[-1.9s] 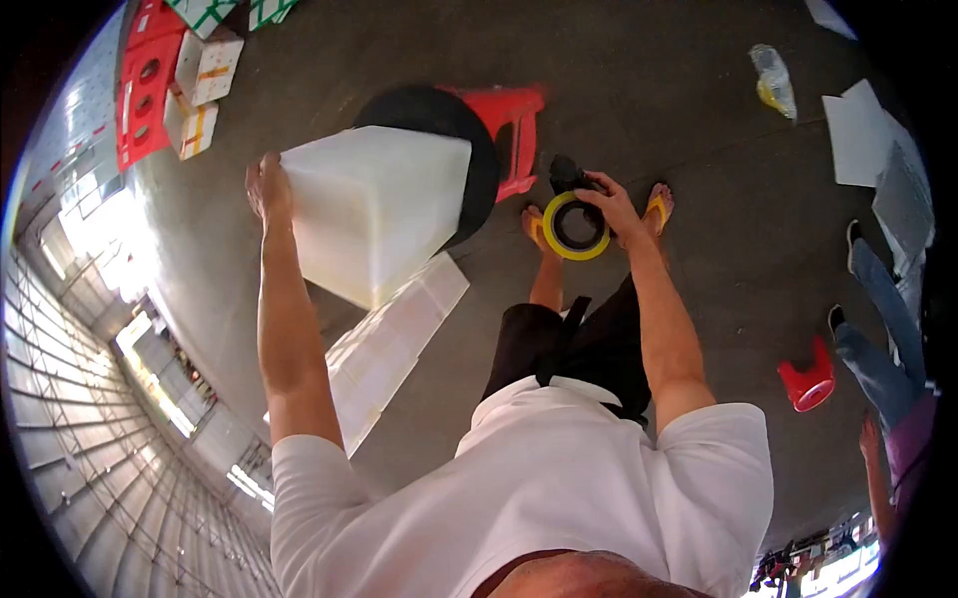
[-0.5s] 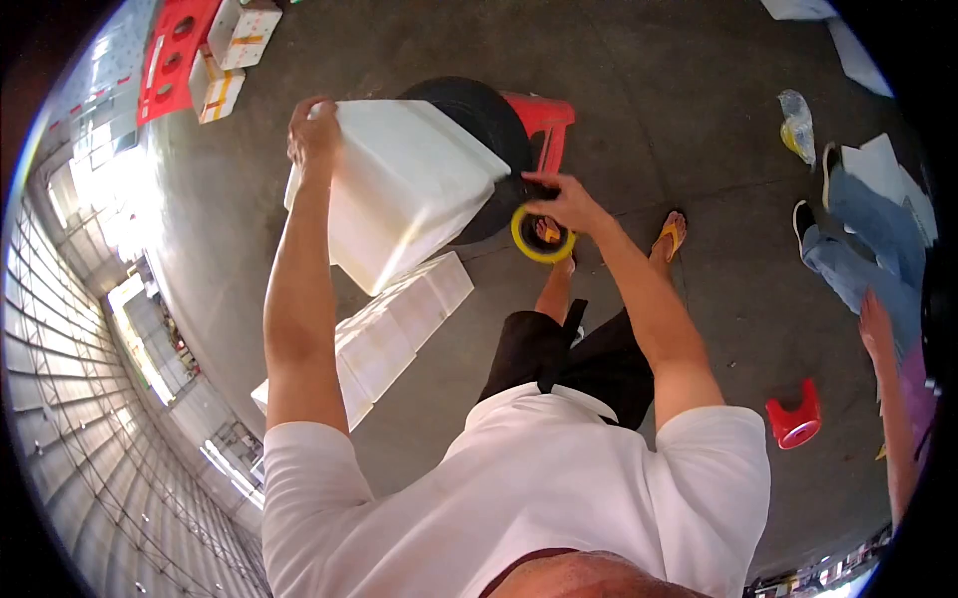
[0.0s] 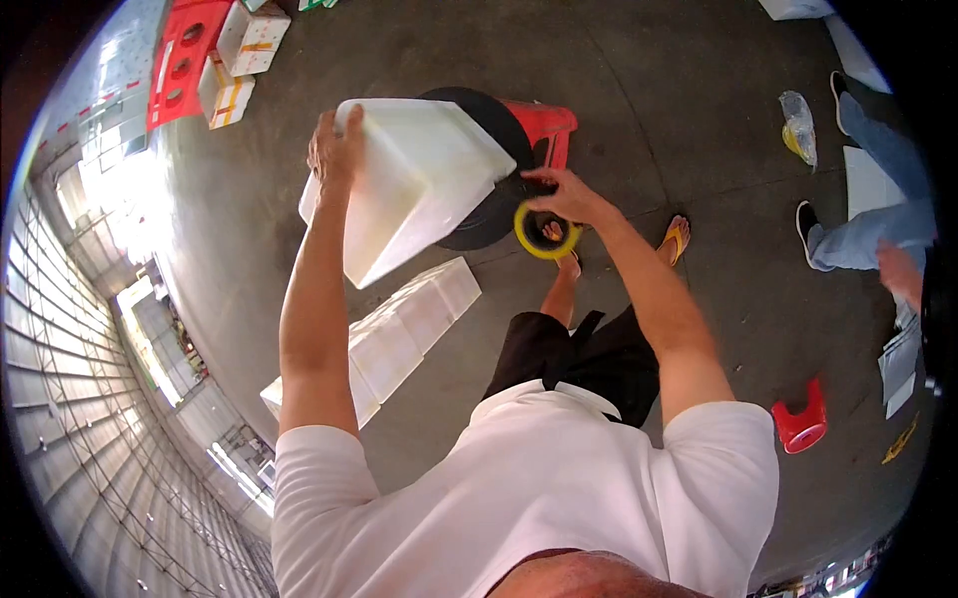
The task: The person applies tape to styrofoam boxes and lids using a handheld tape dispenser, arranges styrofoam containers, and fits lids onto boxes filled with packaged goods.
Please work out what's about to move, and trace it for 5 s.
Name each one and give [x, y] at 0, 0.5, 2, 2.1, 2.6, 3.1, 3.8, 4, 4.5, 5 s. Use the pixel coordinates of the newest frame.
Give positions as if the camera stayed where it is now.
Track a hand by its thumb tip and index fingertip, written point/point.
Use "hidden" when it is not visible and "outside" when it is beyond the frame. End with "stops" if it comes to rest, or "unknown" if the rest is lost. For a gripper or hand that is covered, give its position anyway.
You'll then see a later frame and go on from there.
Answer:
tape dispenser with yellow tape roll: [545, 223] [548, 236] [522, 187] [529, 245] [525, 259] [492, 162] [518, 288] [499, 296] [475, 203] [301, 159]
white taped styrofoam box: [404, 182] [403, 185] [382, 204] [385, 190] [390, 200] [392, 210] [396, 186] [395, 186] [380, 191] [337, 219]
left hand: [364, 111]/[342, 113] [363, 118]/[334, 106] [405, 166]/[370, 129] [385, 131]/[342, 114] [372, 124]/[350, 115] [428, 273]/[438, 226] [357, 104]/[348, 103] [351, 106]/[341, 106] [289, 121]/[295, 129] [290, 223]/[325, 202]
right hand: [532, 212]/[523, 181] [533, 219]/[526, 192] [492, 175]/[473, 144] [504, 228]/[488, 191] [506, 239]/[495, 199] [472, 141]/[465, 114] [501, 267]/[495, 228] [477, 279]/[471, 244] [494, 191]/[525, 175] [288, 134]/[296, 136]

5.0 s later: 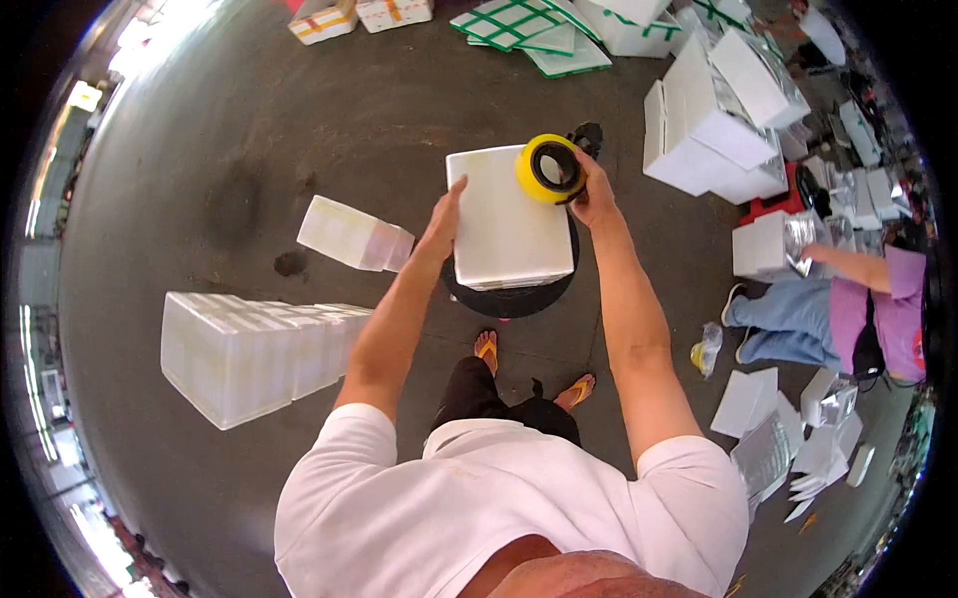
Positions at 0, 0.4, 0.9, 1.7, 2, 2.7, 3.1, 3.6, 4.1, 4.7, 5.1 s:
tape dispenser with yellow tape roll: [552, 166] [578, 246] [612, 345] [603, 291] [601, 320] [589, 313] [588, 296] [580, 336] [569, 325] [576, 327] [600, 314]
white taped styrofoam box: [507, 217] [494, 219] [567, 250] [579, 255] [581, 258] [557, 245] [574, 255] [573, 246] [531, 249] [515, 254] [567, 257]
left hand: [459, 179]/[475, 192] [444, 227]/[440, 226] [573, 305]/[583, 265] [581, 297]/[595, 283] [596, 280]/[602, 267] [585, 209]/[593, 187] [594, 243]/[605, 214] [594, 222]/[600, 210] [559, 191]/[561, 166] [531, 169]/[509, 147] [575, 283]/[599, 253]
right hand: [580, 153]/[562, 151] [613, 228]/[586, 222] [631, 331]/[619, 326] [605, 272]/[604, 260] [601, 305]/[594, 289] [590, 298]/[587, 281] [592, 277]/[593, 262] [580, 321]/[582, 301] [570, 309]/[571, 290] [594, 318]/[597, 314] [619, 302]/[619, 294]

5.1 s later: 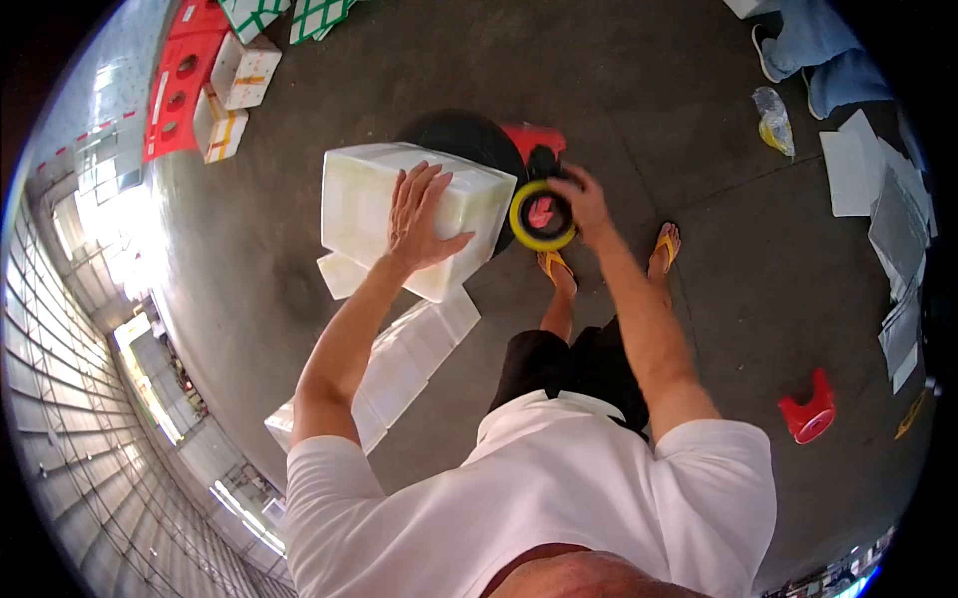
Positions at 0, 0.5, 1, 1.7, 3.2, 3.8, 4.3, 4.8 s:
tape dispenser with yellow tape roll: [542, 211] [562, 244] [517, 217] [535, 205] [549, 202] [391, 230] [258, 361] [207, 489]
white taped styrofoam box: [413, 217] [410, 207] [408, 201] [399, 202] [391, 212] [308, 326] [254, 502] [266, 548]
left hand: [458, 222]/[445, 176] [451, 161]/[414, 135] [414, 138]/[384, 109] [448, 178]/[435, 150] [304, 189]/[320, 197] [327, 273]/[347, 267] [293, 481]/[290, 463] [307, 570]/[305, 565]
right hand: [551, 182]/[556, 165] [544, 227]/[533, 196] [501, 200]/[497, 175] [511, 188]/[496, 166] [564, 189]/[564, 182] [373, 211]/[376, 209] [209, 362]/[225, 334] [187, 492]/[195, 490]

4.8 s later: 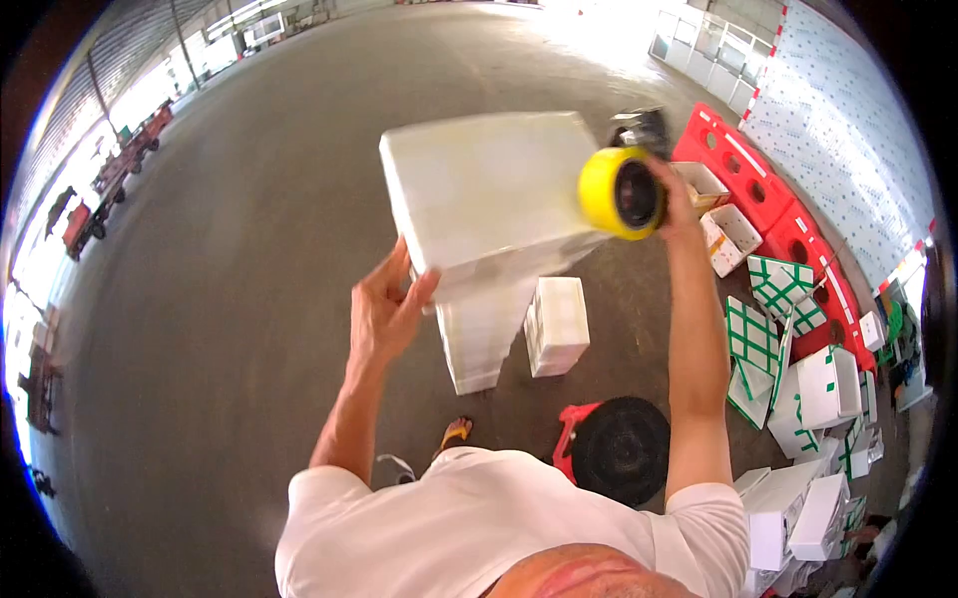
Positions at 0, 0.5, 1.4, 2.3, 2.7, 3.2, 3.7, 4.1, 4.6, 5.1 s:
tape dispenser with yellow tape roll: [624, 187] [600, 213] [612, 173] [569, 234] [606, 269] [451, 594] outside outside outside outside
white taped styrofoam box: [497, 202] [454, 161] [479, 175] [482, 191] [480, 205] [480, 205] [480, 205] [480, 205] [480, 205] hidden
left hand: [436, 275]/[407, 236] [370, 153]/[391, 156] [409, 184]/[421, 176] [450, 287]/[460, 302] [452, 324]/[455, 339] [439, 346]/[437, 357] [500, 400]/[493, 404] [585, 446]/[580, 442] [597, 412]/[583, 411] [618, 423]/[610, 433]
right hand: [650, 161]/[631, 161] [633, 222]/[619, 202] [612, 206]/[606, 199] [601, 231]/[581, 219] [640, 275]/[621, 258] outside outside outside outside outside

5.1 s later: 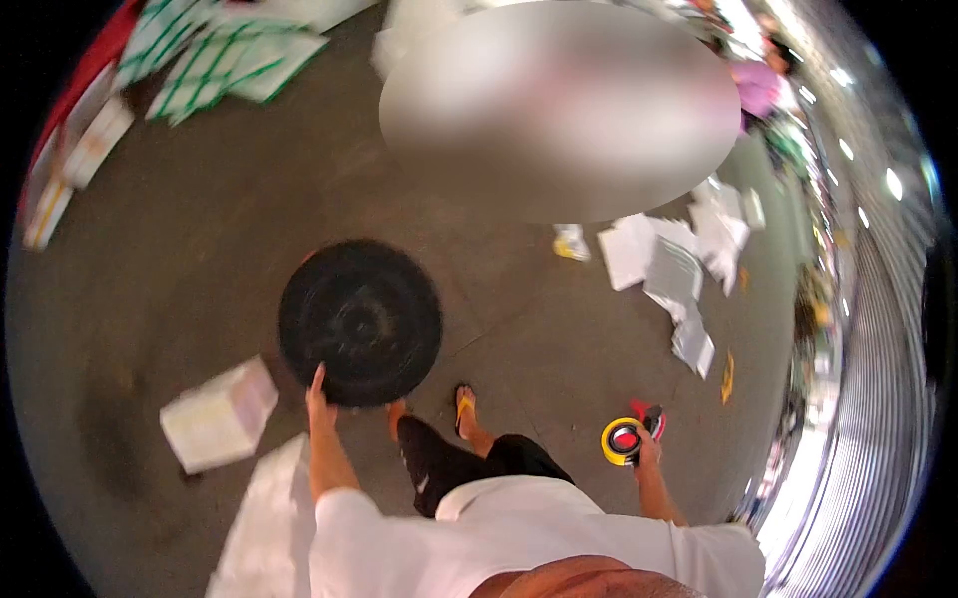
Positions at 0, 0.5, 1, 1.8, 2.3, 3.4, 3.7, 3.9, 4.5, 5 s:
tape dispenser with yellow tape roll: [627, 438] [613, 429] [403, 226] [599, 218] [615, 434] [661, 436] [714, 375] [732, 365] [730, 359] [726, 322]
red stool with black turntable top: [361, 323] [355, 317] [347, 323] [488, 214] [484, 207] stops
left hand: [320, 369]/[334, 365] [327, 363]/[326, 353] [306, 352]/[315, 345] [487, 193]/[456, 207] [495, 243]/[478, 251] [651, 277]/[646, 280] [646, 269]/[643, 274] [673, 253]/[667, 255] [710, 271]/[701, 267] [692, 251]/[693, 239]
right hand: [643, 426]/[642, 425] [625, 415]/[622, 417] [416, 216]/[401, 221] [612, 225]/[600, 220] [628, 427]/[616, 437] [672, 434]/[659, 439] [723, 376]/[715, 380] [739, 366]/[733, 372] [736, 358]/[731, 362] [731, 321]/[725, 321]

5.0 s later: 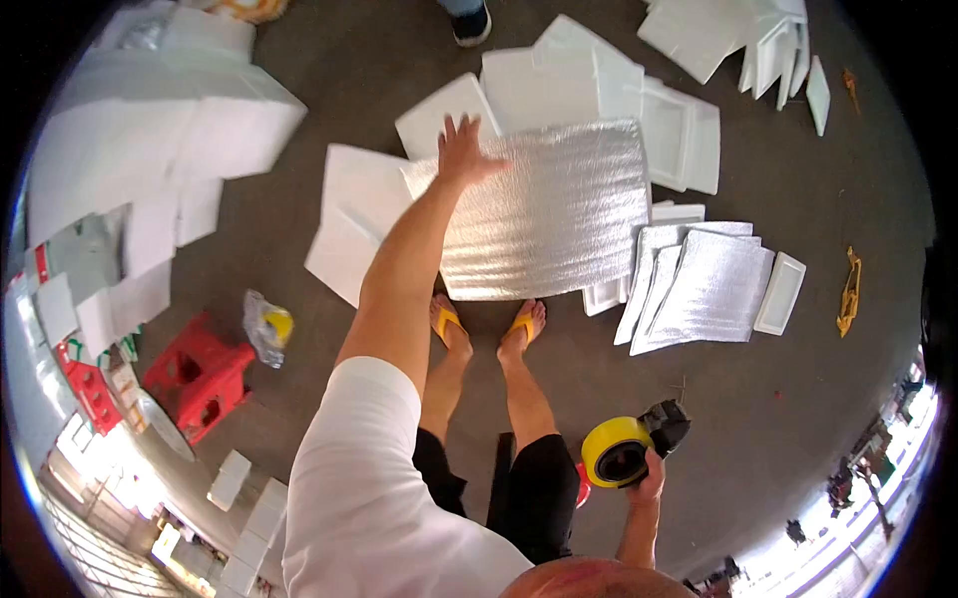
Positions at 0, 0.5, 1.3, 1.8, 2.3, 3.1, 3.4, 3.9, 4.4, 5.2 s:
tape dispenser with yellow tape roll: [626, 448] [575, 205] [659, 211] [442, 191] [434, 199] [271, 392] [155, 484] [71, 439] hidden [36, 244]
large silver foil sheet: [539, 209] [550, 313] [573, 296] [573, 296] [573, 296] [573, 296] hidden hidden hidden hidden
stack of white styrofoam lids: [356, 221] [356, 221] [405, 241] [381, 268] [378, 267] [320, 373] [247, 429] [154, 417] [108, 345] [105, 236]
left hand: [503, 158]/[475, 120] [525, 267]/[505, 248] [357, 270]/[353, 270] [348, 291]/[346, 298] [318, 311]/[325, 298] [248, 469]/[259, 442] [208, 541]/[215, 512] [136, 508]/[141, 488] [65, 429]/[75, 413] [58, 300]/[70, 286]
right hand: [650, 450]/[642, 429] [591, 193]/[585, 191] [672, 210]/[654, 190] [430, 181]/[446, 172] [430, 183]/[433, 184] [262, 375]/[258, 370] [135, 482]/[147, 464] [66, 439]/[73, 434] unknown

